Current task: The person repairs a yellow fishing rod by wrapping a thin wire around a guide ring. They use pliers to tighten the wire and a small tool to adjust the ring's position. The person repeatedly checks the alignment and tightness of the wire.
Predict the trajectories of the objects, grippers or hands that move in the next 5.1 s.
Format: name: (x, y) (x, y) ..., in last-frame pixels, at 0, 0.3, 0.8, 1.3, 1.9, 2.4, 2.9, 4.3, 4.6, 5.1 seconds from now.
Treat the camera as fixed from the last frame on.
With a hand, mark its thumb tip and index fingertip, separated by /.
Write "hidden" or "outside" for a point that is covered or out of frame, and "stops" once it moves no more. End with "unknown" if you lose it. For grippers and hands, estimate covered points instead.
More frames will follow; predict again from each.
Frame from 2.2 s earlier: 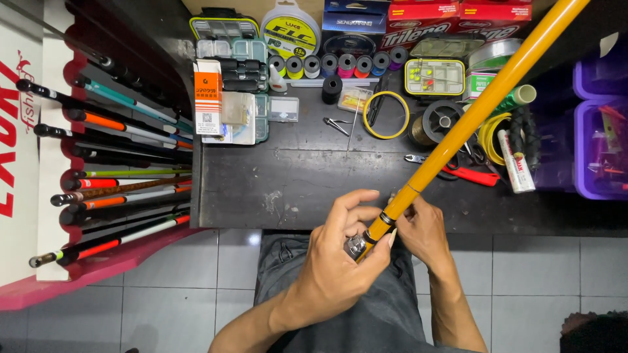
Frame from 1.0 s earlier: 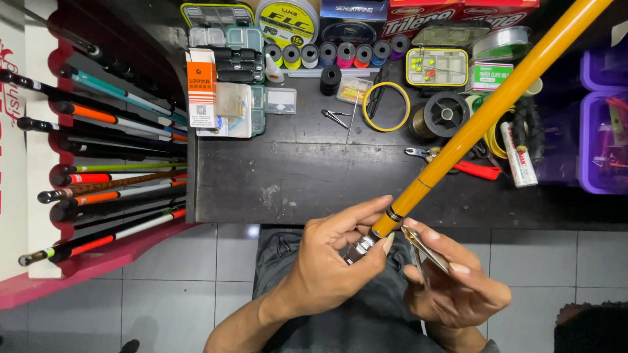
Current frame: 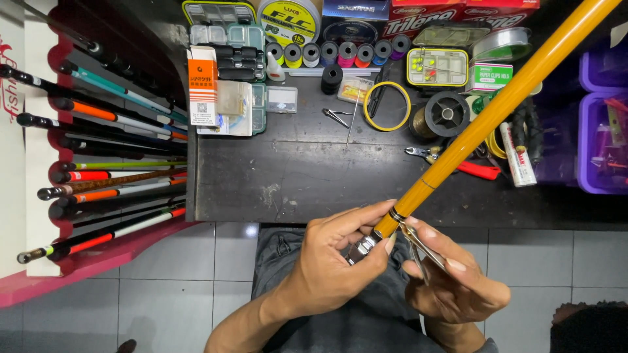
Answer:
yellow fishing rod: (462, 145) (463, 146) (462, 147) (460, 146) (456, 148) (450, 140) (459, 145) (486, 136) (487, 138) (490, 143)
silver nail clipper: (421, 248) (421, 249) (422, 248) (421, 244) (399, 185) (391, 174) stops
left hand: (393, 242)/(394, 202) (393, 245)/(396, 202) (394, 243)/(396, 202) (394, 242)/(395, 200) (392, 242)/(386, 184) (385, 236)/(374, 181) (384, 251)/(372, 193) (396, 235)/(398, 212) (400, 238)/(389, 205) (397, 237)/(385, 213)
right hand: (411, 271)/(457, 264) (413, 271)/(458, 266) (413, 269)/(459, 263) (415, 268)/(457, 263) (393, 192)/(411, 177) (437, 193)/(410, 170) (434, 174)/(407, 170) (418, 208)/(393, 184) (418, 212)/(394, 189) (419, 219)/(395, 192)

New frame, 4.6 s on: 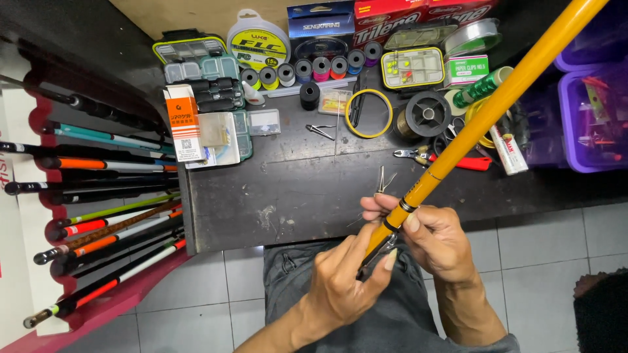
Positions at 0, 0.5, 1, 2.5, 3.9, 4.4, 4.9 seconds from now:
yellow fishing rod: (462, 144) (465, 150) (467, 150) (468, 153) (420, 172) (406, 183) (409, 176)
left hand: (391, 256)/(376, 223) (388, 255)/(373, 232) (381, 252)/(381, 227) (385, 256)/(383, 236) (344, 264)/(323, 242) (321, 270)/(303, 249) (323, 267)/(304, 247)
right hand: (407, 224)/(381, 203) (409, 231)/(383, 206) (410, 231)/(385, 207) (412, 233)/(388, 212) (409, 206)/(410, 204) (353, 242)/(368, 226) (353, 226)/(373, 217)

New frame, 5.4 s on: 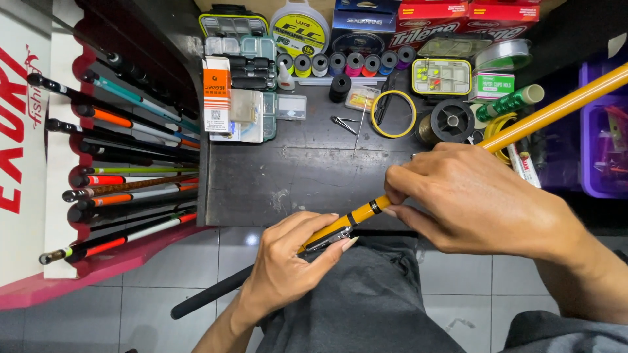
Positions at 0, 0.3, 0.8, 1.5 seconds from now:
left hand: (348, 242)/(337, 217) (349, 237)/(334, 216) (349, 234)/(333, 214) (352, 223)/(333, 214)
right hand: (395, 210)/(407, 202) (393, 207)/(405, 201) (394, 206)/(403, 196) (392, 195)/(402, 189)

